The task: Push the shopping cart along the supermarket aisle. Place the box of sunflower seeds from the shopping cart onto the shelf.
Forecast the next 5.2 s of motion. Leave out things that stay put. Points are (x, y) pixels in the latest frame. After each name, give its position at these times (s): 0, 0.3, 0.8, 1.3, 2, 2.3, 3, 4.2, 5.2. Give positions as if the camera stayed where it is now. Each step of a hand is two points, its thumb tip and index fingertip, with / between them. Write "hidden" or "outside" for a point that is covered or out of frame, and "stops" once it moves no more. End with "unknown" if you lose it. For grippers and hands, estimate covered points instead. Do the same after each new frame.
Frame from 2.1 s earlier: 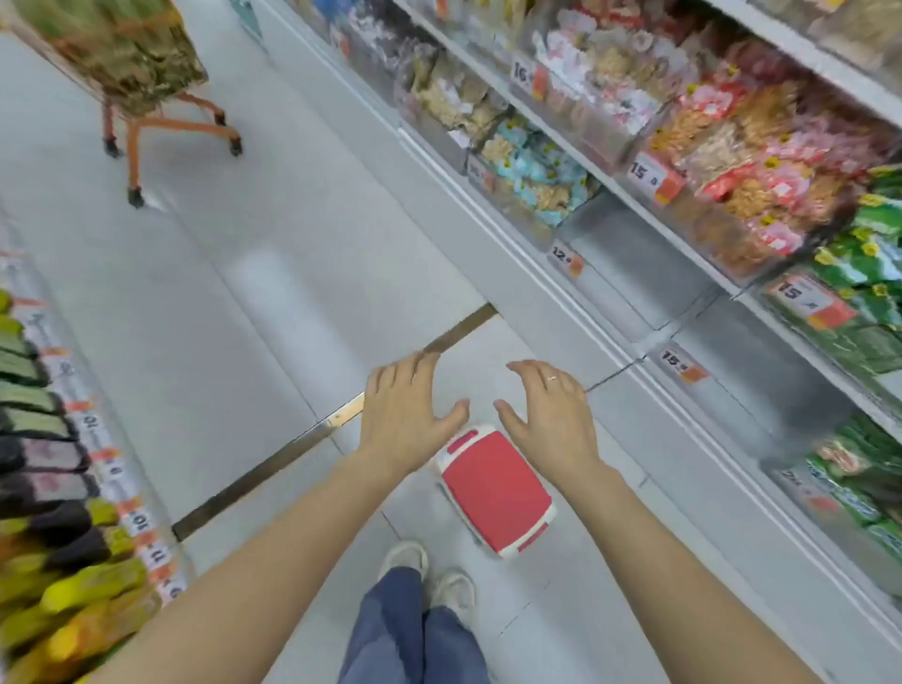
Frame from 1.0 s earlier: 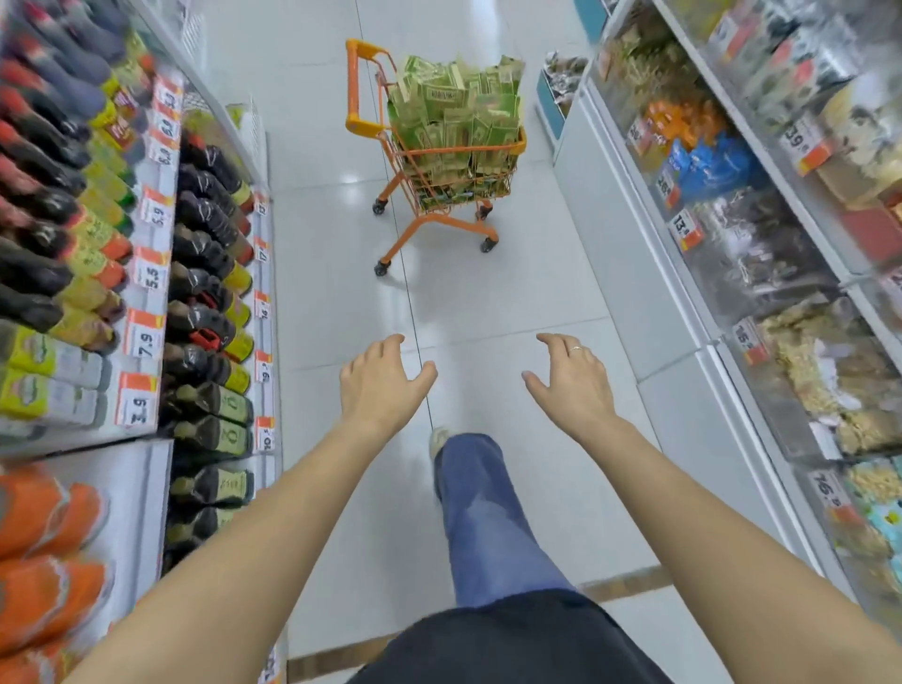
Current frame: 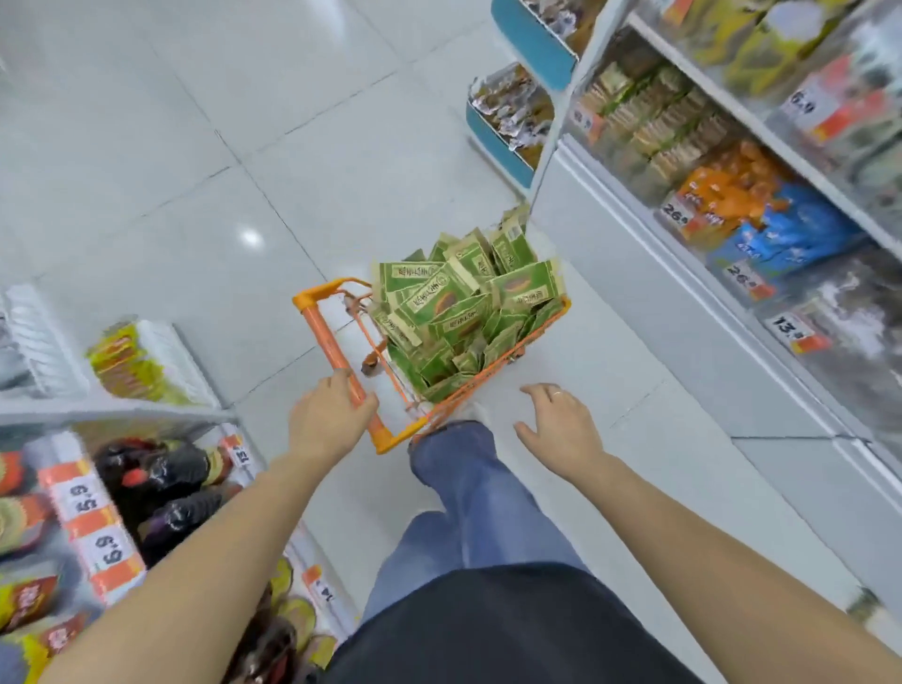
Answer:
orange shopping cart: (448, 338) (441, 343) (448, 352) (504, 382) (647, 515) (743, 600) outside outside outside
green sunflower seed packet: (524, 286) (524, 286) (524, 286) (524, 286) (524, 286) (524, 286) (524, 286) (524, 286) outside
left hand: (369, 392)/(346, 374) (365, 325)/(355, 309) (340, 287)/(335, 291) (407, 312)/(406, 310) (580, 518)/(625, 463) (712, 602)/(767, 569) outside outside outside
right hand: (517, 420)/(525, 385) (509, 350)/(520, 331) (426, 415)/(426, 428) (468, 463)/(461, 477) (614, 662)/(598, 666) outside outside outside outside

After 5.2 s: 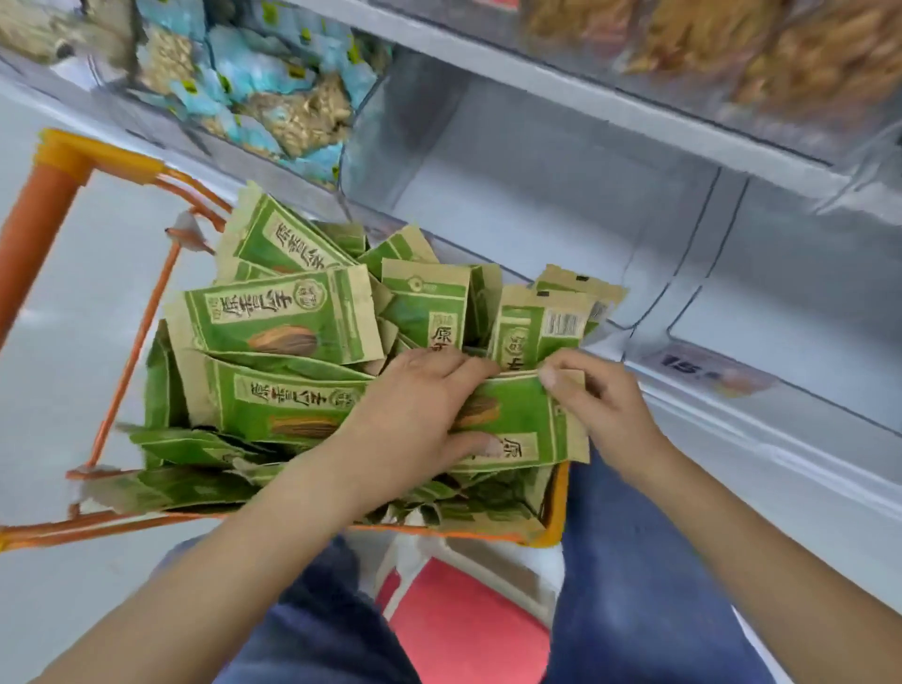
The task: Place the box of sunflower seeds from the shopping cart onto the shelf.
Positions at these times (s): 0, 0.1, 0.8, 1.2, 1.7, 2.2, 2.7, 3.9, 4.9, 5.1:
green sunflower seed packet: (500, 419) (501, 424) (455, 479) (452, 438) (526, 315) (481, 114) (477, 65) (439, 225) stops
green sunflower seed packet: (538, 327) (538, 327) (538, 327) (538, 327) (538, 327) (538, 327) (538, 327) (484, 268) (538, 146) (553, 129)
left hand: (494, 443)/(486, 367) (500, 434)/(496, 358) (456, 455)/(445, 410) (457, 368)/(432, 353) (464, 218)/(442, 250) (415, 194)/(391, 164) (414, 196)/(397, 161) (458, 322)/(432, 316) (403, 192)/(417, 160) (412, 143)/(434, 126)
right hand: (540, 368)/(533, 391) (526, 367)/(520, 393) (489, 379)/(461, 394) (505, 382)/(487, 363) (548, 266)/(526, 270) (496, 124)/(493, 110) (494, 73)/(515, 66) (624, 214)/(585, 253) (532, 177)/(519, 177) (566, 120)/(560, 128)

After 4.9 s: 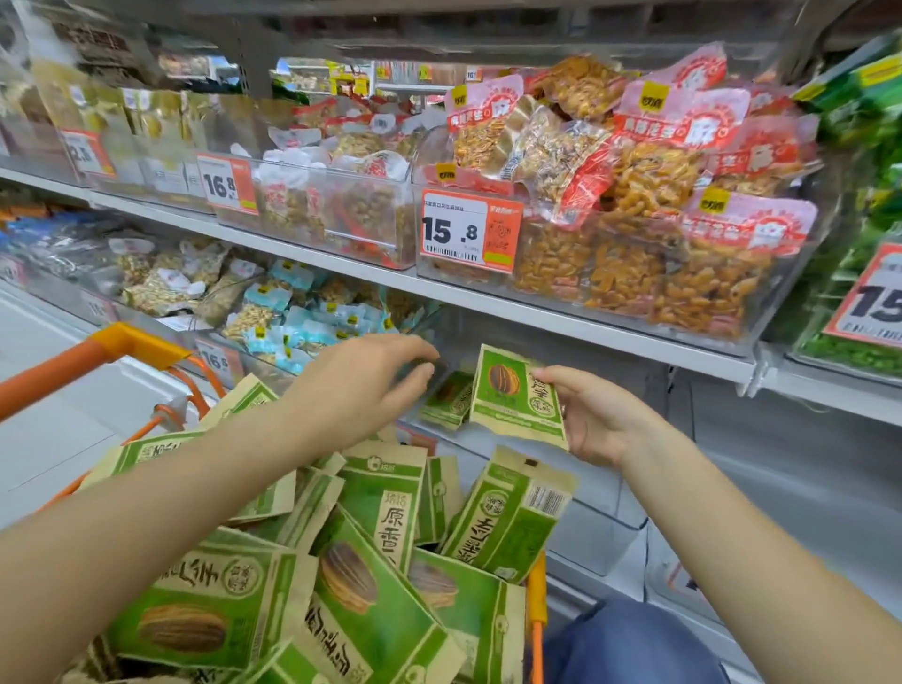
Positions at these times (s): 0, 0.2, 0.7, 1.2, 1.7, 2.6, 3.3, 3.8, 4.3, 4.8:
green sunflower seed packet: (451, 398) (451, 398) (462, 389) (466, 391) (459, 374) hidden hidden hidden hidden hidden
green sunflower seed packet: (520, 396) (524, 387) (516, 381) (513, 384) (481, 390) (461, 364) (470, 339) stops
green sunflower seed packet: (510, 515) (510, 515) (510, 515) (510, 515) (510, 515) (510, 515) (510, 515) (510, 515) (501, 514) (518, 410)
left hand: (434, 359)/(444, 349) (432, 358)/(448, 353) (461, 408)/(441, 400) (459, 416)/(443, 407) (440, 362)/(445, 352) (418, 335)/(416, 315) (418, 334)/(417, 315) (425, 337)/(408, 312) (506, 469)/(492, 468) (481, 403)/(492, 397)
right hand: (526, 379)/(514, 383) (542, 362)/(539, 366) (527, 352)/(525, 356) (517, 364)/(512, 371) (481, 379)/(489, 368) (458, 354)/(483, 349) (477, 348)/(501, 342) (490, 327)/(516, 333) (522, 396)/(484, 428) (571, 387)/(506, 448)

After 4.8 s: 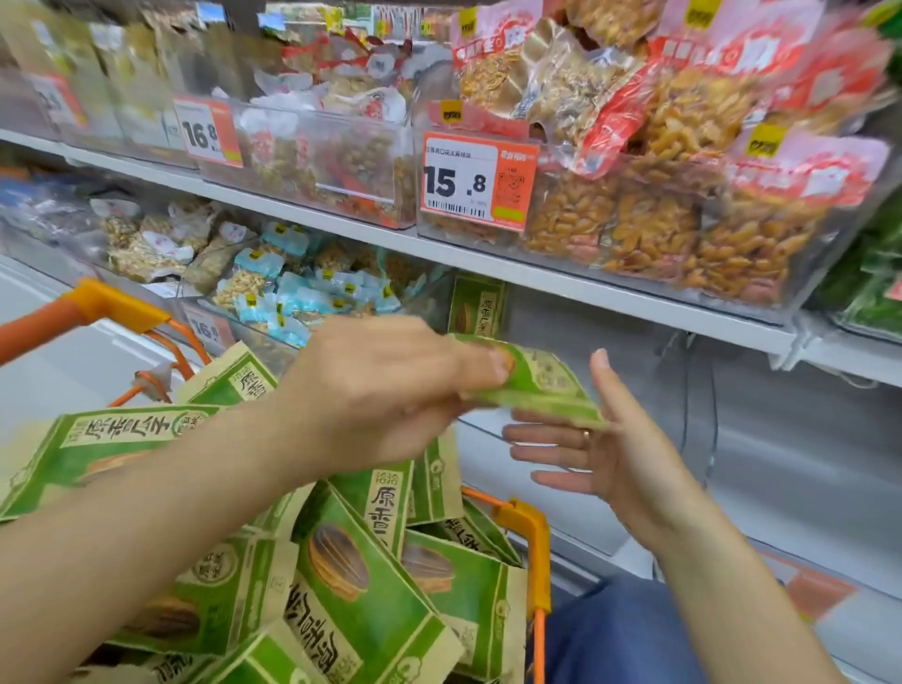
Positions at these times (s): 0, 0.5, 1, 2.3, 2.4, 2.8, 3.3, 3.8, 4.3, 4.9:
green sunflower seed packet: (533, 381) (508, 371) (460, 316) (410, 300) (410, 300) (410, 300) (410, 300) hidden hidden hidden
green sunflower seed packet: (358, 410) (358, 410) (358, 410) (362, 397) (378, 389) (400, 343) (471, 345) (463, 321) (461, 339) (428, 391)
green sunflower seed packet: (378, 501) (378, 501) (378, 501) (378, 501) (378, 501) (378, 501) (378, 501) (378, 501) (378, 501) (393, 458)
left hand: (489, 373)/(501, 367) (415, 346)/(409, 301) (408, 361)/(391, 305) (398, 322)/(397, 367) (396, 345)/(388, 386) (386, 317)/(393, 332) (416, 364)/(397, 332) (416, 371)/(397, 354) (427, 354)/(422, 369) (418, 393)/(418, 390)
right hand: (588, 357)/(513, 423) (524, 373)/(528, 357) (470, 319)/(470, 308) (381, 378)/(384, 401) (398, 353)/(396, 377) (452, 302)/(427, 341) (480, 345)/(473, 345) (463, 335)/(472, 327) (464, 341)/(479, 359) (438, 360)/(431, 391)

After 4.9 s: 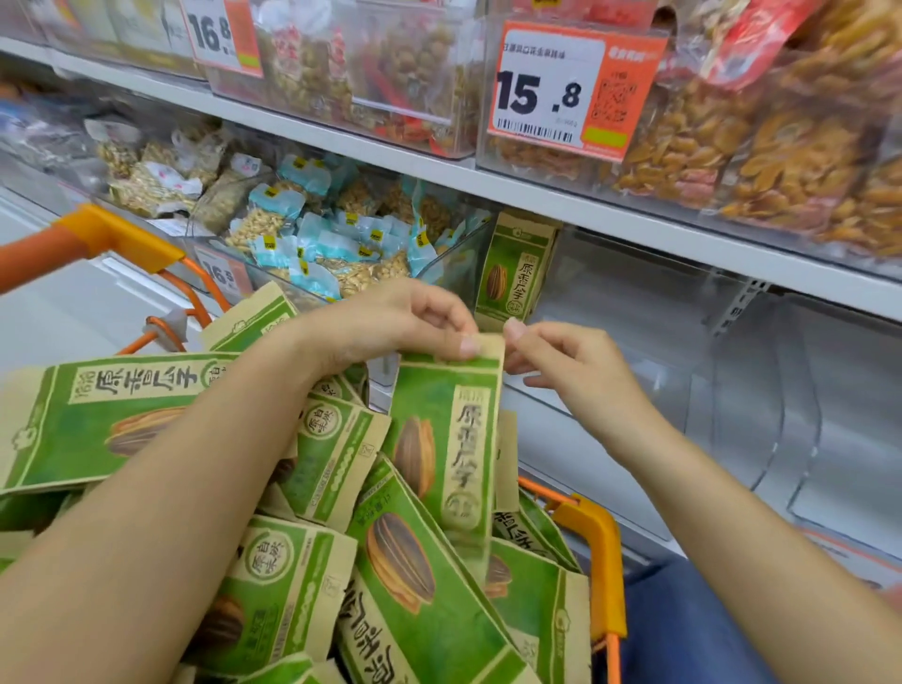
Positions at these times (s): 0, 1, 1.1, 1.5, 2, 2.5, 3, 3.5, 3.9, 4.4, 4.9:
green sunflower seed packet: (445, 430) (517, 281) (498, 291) (478, 341) (476, 314) (498, 285) (498, 286) (496, 286) (496, 286) hidden hidden
green sunflower seed packet: (503, 463) (503, 463) (503, 463) (503, 463) (503, 463) (503, 463) (503, 463) (444, 455) (451, 326) (506, 280) (494, 289)
left hand: (476, 358)/(476, 353) (439, 312)/(415, 271) (440, 311)/(415, 271) (438, 313)/(414, 270) (438, 316)/(415, 277) (436, 313)/(415, 273) (435, 313)/(413, 275) (475, 440)/(464, 434) (448, 248)/(445, 277) (430, 295)/(410, 271) (429, 299)/(411, 274)
right hand: (504, 319)/(490, 356) (532, 276)/(535, 268) (518, 282)/(521, 278) (489, 346)/(498, 346) (473, 337)/(478, 319) (497, 297)/(558, 261) (488, 277)/(530, 285) (512, 310)/(529, 283) (495, 302)/(471, 321) (520, 285)/(527, 275) (495, 297)/(520, 310)

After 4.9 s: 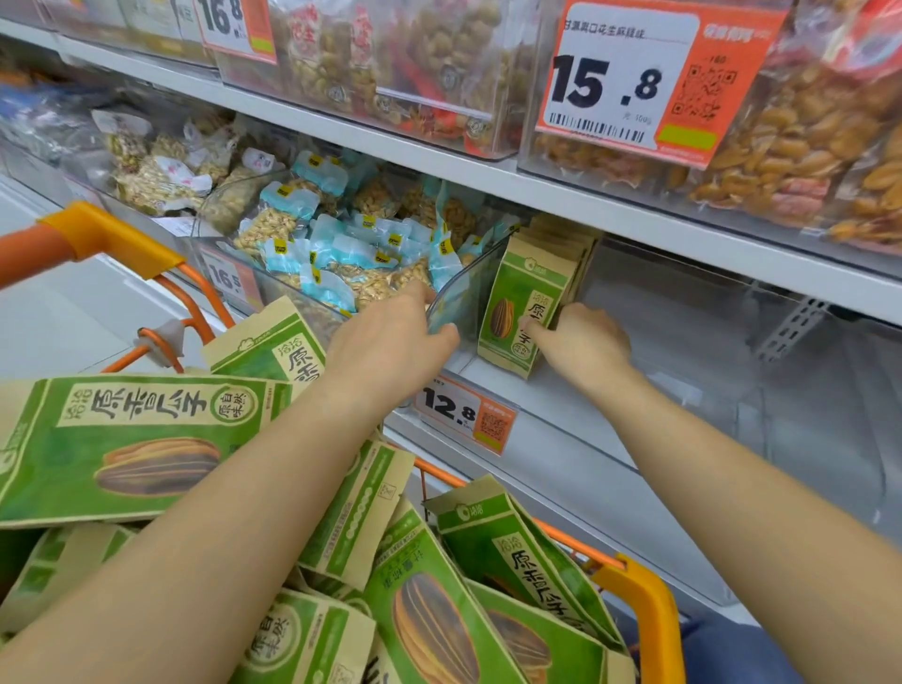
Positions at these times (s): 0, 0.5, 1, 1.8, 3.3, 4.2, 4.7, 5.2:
green sunflower seed packet: (519, 561) (519, 561) (527, 507) (571, 314) (538, 276) (538, 276) (538, 276) hidden
green sunflower seed packet: (138, 448) (138, 448) (138, 448) (138, 448) (356, 319) (503, 355) (495, 338) (502, 322)
left hand: (455, 317)/(434, 287) (497, 292)/(483, 273) (481, 366)/(479, 352) (399, 346)/(392, 277) (327, 240)/(269, 254) (415, 362)/(402, 350) (414, 366)/(404, 360) (415, 365)/(406, 361)
right hand: (525, 313)/(550, 327) (495, 426)/(540, 455) (533, 437)/(562, 463) (563, 330)/(581, 304) (522, 323)/(436, 349) (497, 385)/(500, 374) (486, 376)/(497, 367) (495, 345)/(515, 337)

